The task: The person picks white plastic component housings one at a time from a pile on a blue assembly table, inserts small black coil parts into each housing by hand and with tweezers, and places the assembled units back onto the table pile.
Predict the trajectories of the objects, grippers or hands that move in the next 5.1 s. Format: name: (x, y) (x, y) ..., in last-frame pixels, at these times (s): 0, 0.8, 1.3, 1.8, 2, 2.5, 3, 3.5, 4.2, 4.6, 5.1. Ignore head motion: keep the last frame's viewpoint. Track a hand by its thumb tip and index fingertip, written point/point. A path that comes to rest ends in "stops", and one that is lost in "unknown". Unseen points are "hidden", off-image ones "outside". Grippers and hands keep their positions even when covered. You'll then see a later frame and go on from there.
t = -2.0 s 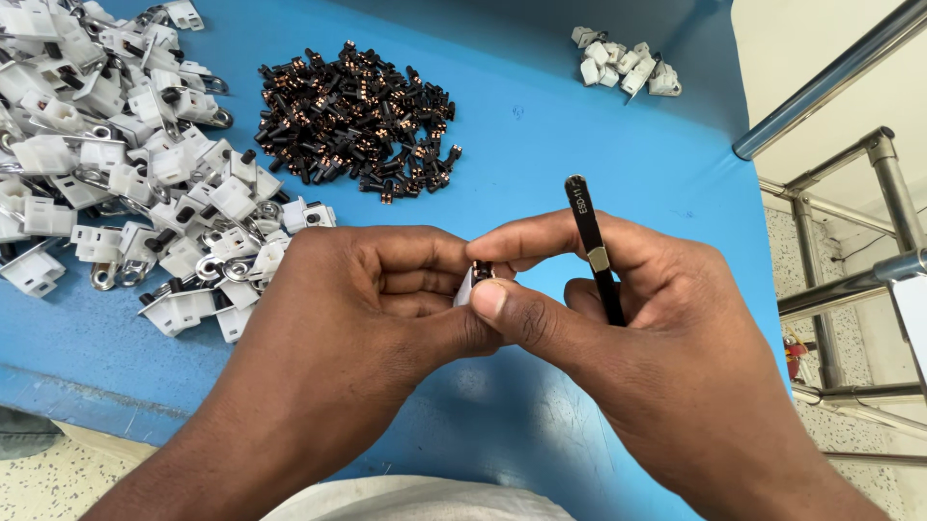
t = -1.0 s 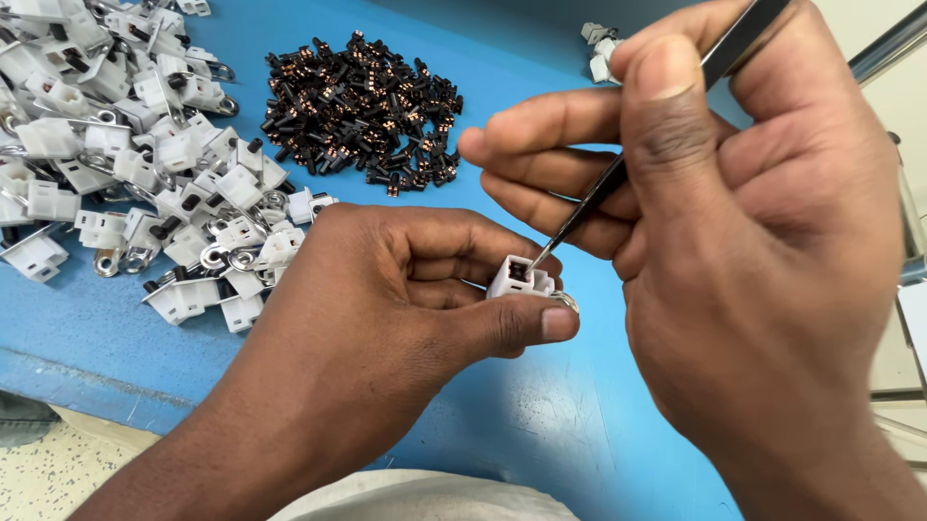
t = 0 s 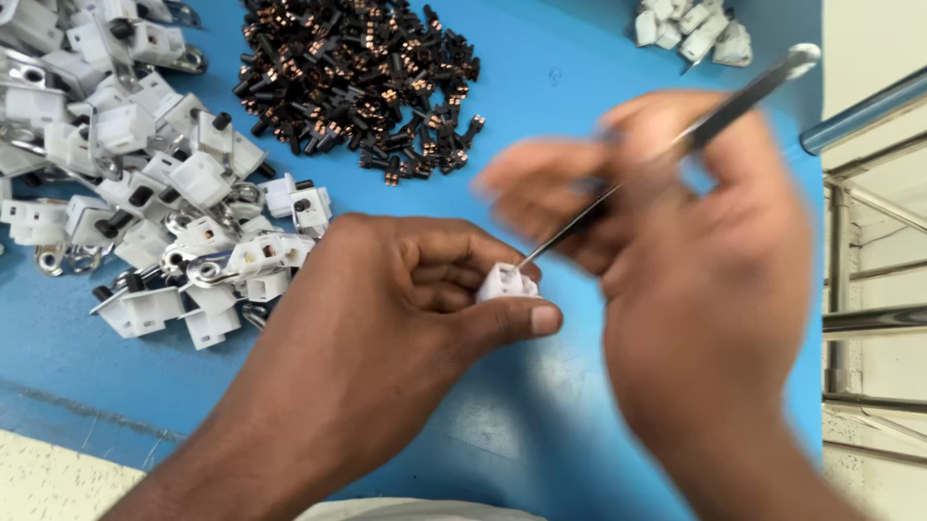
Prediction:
black tweezers: (666, 156) (585, 135) (507, 101) (585, 197) (556, 230) (651, 265) (841, 208) (819, 281) outside (521, 245) (435, 135)
white plastic housing: hidden (503, 191) (423, 305) (458, 259) (457, 294) (473, 315) (492, 312) (488, 313) hidden hidden hidden
white plastic housing: hidden (643, 34) (643, 34) (643, 34) (643, 34) (643, 34) (643, 34) (643, 34) (634, 28) (435, 284) (338, 367)
small black coil part: hidden hidden hidden (505, 248) (505, 284) (498, 311) (520, 308) hidden hidden hidden hidden
left hand: (545, 313)/(539, 316) (390, 249)/(366, 202) (454, 340)/(432, 339) (490, 285)/(475, 275) (506, 314)/(491, 299) (515, 360)/(483, 324) (536, 360)/(496, 312) (536, 359)/(524, 326) (205, 164)/(168, 158) (454, 312)/(438, 255) (385, 370)/(370, 381)
right hand: (660, 153)/(640, 155) (535, 205)/(537, 198) (482, 132)/(476, 105) (528, 267)/(539, 251) (520, 310)/(535, 293) (579, 269)/(558, 263) (814, 198)/(769, 183) (635, 218)/(677, 177) (626, 32)/(658, 22) (464, 308)/(449, 302) (424, 186)/(431, 155)

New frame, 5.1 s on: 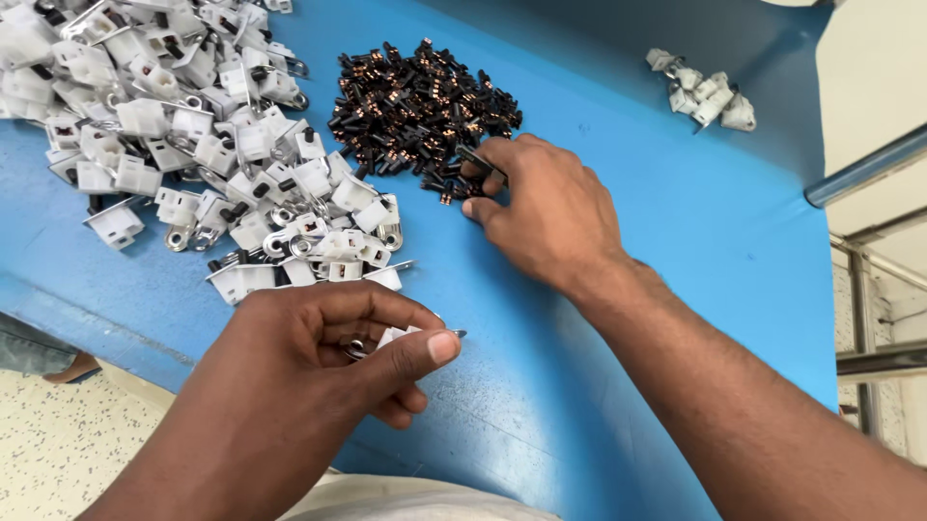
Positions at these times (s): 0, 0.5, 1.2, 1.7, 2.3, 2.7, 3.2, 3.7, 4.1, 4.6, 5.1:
black tweezers: (484, 165) (652, 289) (723, 305) (706, 294) (830, 217) (848, 196) (817, 203) (680, 124) (764, 114) (553, 236) (563, 165)
white plastic housing: (394, 340) (444, 315) (522, 300) (528, 292) (543, 302) (550, 303) (550, 302) (284, 153) hidden hidden hidden
white plastic housing: hidden hidden hidden hidden hidden hidden hidden hidden (721, 126) (431, 268) (445, 293)
small black coil part: hidden (592, 288) (582, 286) (577, 279) (569, 299) (578, 302) hidden hidden hidden hidden hidden
left hand: (433, 347)/(416, 363) (467, 348)/(448, 326) (548, 338)/(520, 312) (585, 322)/(554, 290) (587, 343)/(558, 315) (591, 349)/(556, 307) (593, 344)/(568, 311) (306, 170)/(273, 157) (275, 151)/(238, 119) (434, 286)/(414, 281) (439, 321)/(416, 314)
right hand: (471, 206)/(479, 182) (615, 310)/(613, 295) (624, 321)/(611, 275) (593, 322)/(592, 269) (889, 166)/(839, 157) (876, 187)/(861, 166) (769, 175)/(792, 154) (646, 142)/(647, 141) (711, 145)/(728, 138) (499, 248)/(501, 267) (535, 205)/(549, 208)

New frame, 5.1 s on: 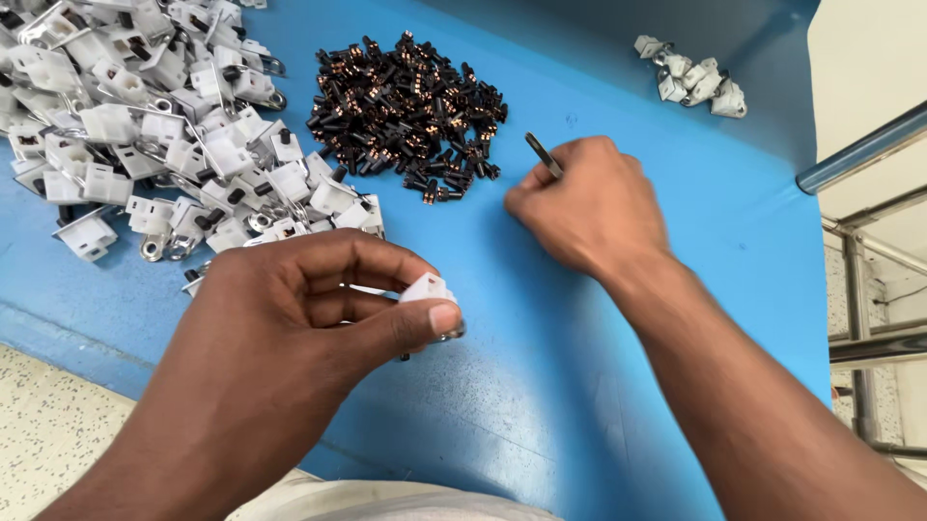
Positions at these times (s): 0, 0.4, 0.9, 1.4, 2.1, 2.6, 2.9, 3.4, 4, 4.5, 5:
black tweezers: (549, 159) (572, 199) (677, 268) (852, 194) (807, 171) (806, 192) (780, 205) (625, 215) (524, 222) (450, 161) (638, 242)
white plastic housing: (429, 295) (473, 280) (530, 260) (556, 281) (598, 304) (583, 312) (569, 306) hidden hidden hidden hidden
white plastic housing: hidden hidden hidden hidden hidden hidden hidden hidden (488, 266) (412, 300) (504, 278)
small black coil part: hidden (522, 226) (542, 241) (550, 270) (596, 294) (584, 303) hidden hidden hidden hidden hidden
left hand: (422, 325)/(401, 317) (482, 317)/(457, 297) (555, 292)/(543, 273) (571, 320)/(550, 296) (617, 344)/(592, 329) (617, 336)/(596, 322) (594, 340)/(575, 324) (247, 149)/(230, 150) (476, 232)/(471, 258) (438, 322)/(419, 327) (532, 312)/(506, 296)
right hand: (521, 200)/(536, 204) (531, 236)/(537, 225) (582, 274)/(574, 243) (873, 157)/(801, 177) (851, 50)/(797, 80) (747, 106)/(749, 115) (691, 199)/(689, 199) (674, 50)/(680, 48) (475, 296)/(476, 243) (451, 202)/(459, 185) (555, 275)/(554, 258)

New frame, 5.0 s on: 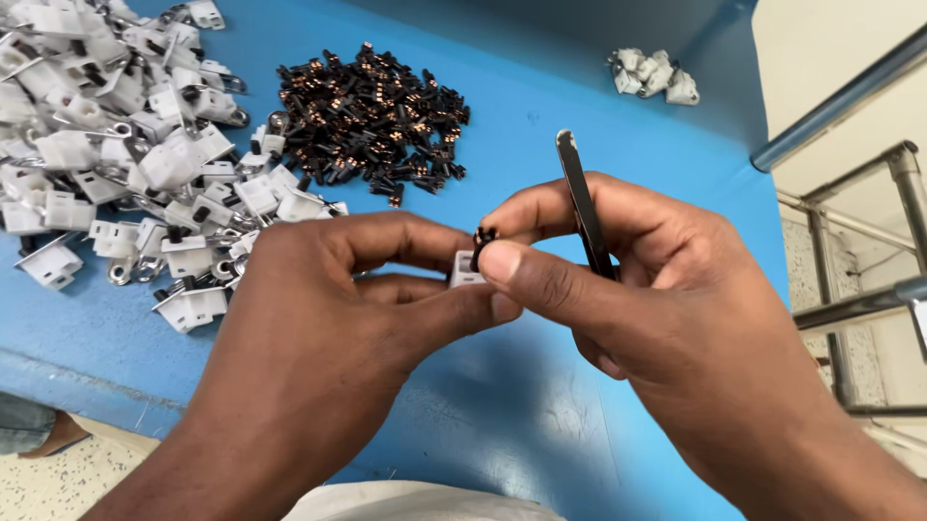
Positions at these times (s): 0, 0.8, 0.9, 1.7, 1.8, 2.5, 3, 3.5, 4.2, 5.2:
black tweezers: (589, 224) (610, 257) (631, 239) (630, 293) (672, 243) (689, 161) (651, 176) (682, 58) (607, 233) (463, 241)
white plastic housing: (469, 271) (498, 279) (497, 278) (513, 293) (515, 292) (527, 304) (516, 298) (263, 141) hidden hidden
white plastic housing: hidden hidden hidden hidden hidden hidden hidden hidden (489, 246) (384, 281)
small black coil part: (482, 243) (506, 271) (503, 270) (509, 285) (511, 285) (523, 297) hidden hidden hidden hidden
left hand: (497, 300)/(474, 288) (528, 301)/(506, 288) (536, 305)/(511, 288) (540, 328)/(520, 312) (550, 322)/(532, 306) (553, 333)/(533, 324) (558, 316)/(542, 302) (252, 149)/(240, 144) (487, 252)/(459, 201) (415, 291)/(401, 300)
right hand: (513, 262)/(515, 247) (525, 302)/(532, 278) (560, 281)/(553, 252) (623, 220)/(582, 231) (685, 162)/(647, 187) (682, 147)/(702, 127) (656, 177)/(670, 169) (647, 83)/(663, 83) (560, 247)/(543, 254) (446, 264)/(445, 243)

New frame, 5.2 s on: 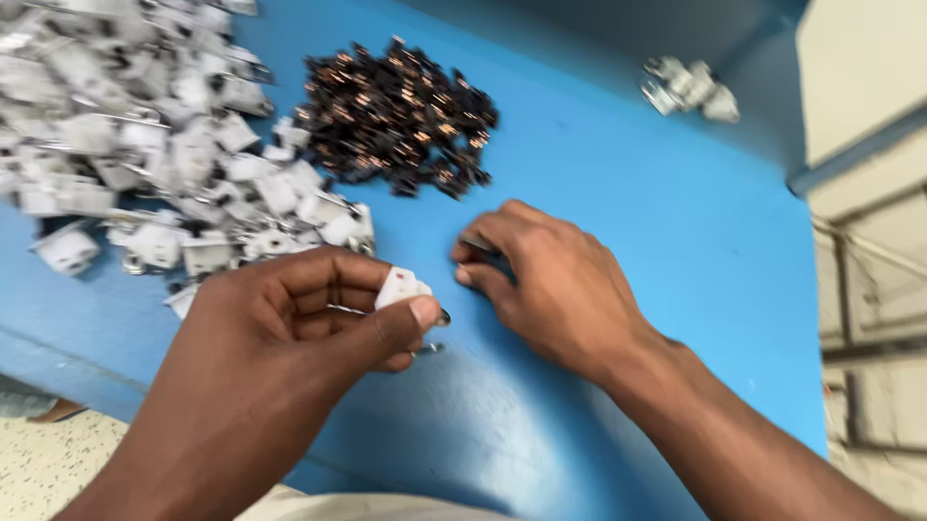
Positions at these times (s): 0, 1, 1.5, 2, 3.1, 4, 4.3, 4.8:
black tweezers: (484, 252) (712, 280) (693, 295) (740, 167) (694, 138) (540, 265) (563, 172) (590, 189)
white plastic housing: (403, 291) (501, 283) (515, 277) (541, 295) (472, 278) hidden hidden hidden
white plastic housing: hidden hidden hidden hidden hidden (479, 279) (392, 305) (428, 288)
small black coil part: hidden (547, 218) (506, 269) (535, 287) hidden hidden hidden hidden
left hand: (435, 306)/(418, 310) (519, 315)/(505, 287) (524, 311)/(511, 289) (554, 331)/(542, 321) (481, 297)/(452, 285) (452, 258)/(455, 294) (400, 312)/(388, 315) (457, 311)/(438, 298)
right hand: (465, 275)/(465, 251) (581, 235)/(562, 195) (574, 300)/(576, 257) (825, 79)/(760, 77) (735, 117)/(723, 112) (472, 295)/(466, 261) (494, 196)/(506, 175) (512, 214)/(524, 220)

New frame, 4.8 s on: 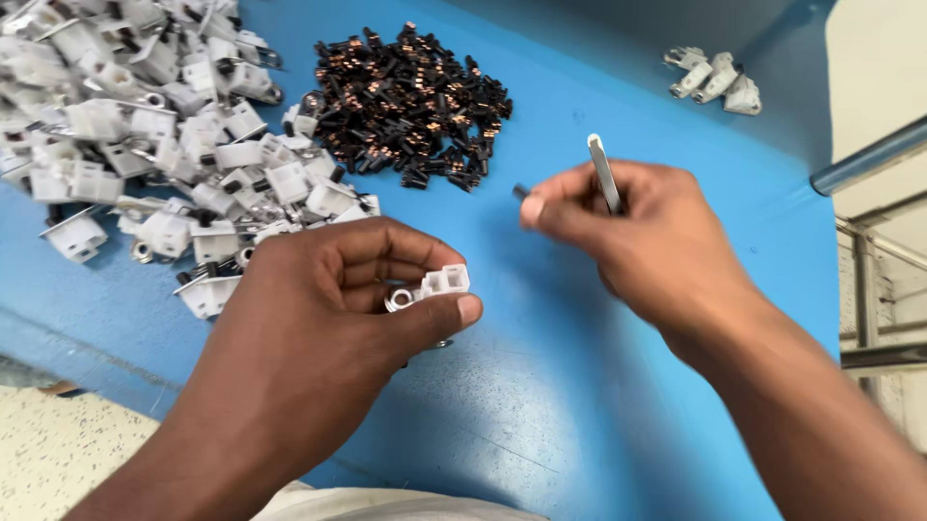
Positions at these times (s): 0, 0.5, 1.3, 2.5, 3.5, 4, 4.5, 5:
black tweezers: (608, 185) (615, 282) (631, 294) (784, 198) (727, 225) (820, 70) (705, 170) (446, 168)
white plastic housing: (439, 284) (469, 302) (491, 311) (512, 309) (515, 307) (294, 147) hidden hidden
white plastic housing: (743, 97) (743, 97) (743, 97) (743, 97) (743, 97) (743, 97) (630, 182) (326, 354)
small black coil part: (524, 194) (522, 232) (517, 311) (536, 307) hidden hidden hidden hidden
left hand: (469, 308)/(449, 294) (488, 333)/(486, 296) (519, 342)/(510, 310) (535, 349)/(509, 314) (548, 341)/(527, 313) (301, 155)/(282, 146) (352, 200)/(336, 156) (343, 365)/(324, 346)
right hand: (527, 209)/(538, 215) (511, 324)/(557, 342) (536, 341)/(580, 353) (794, 177)/(783, 154) (708, 195)/(722, 177) (759, 93)/(777, 94) (653, 194)/(654, 210) (411, 209)/(416, 197)

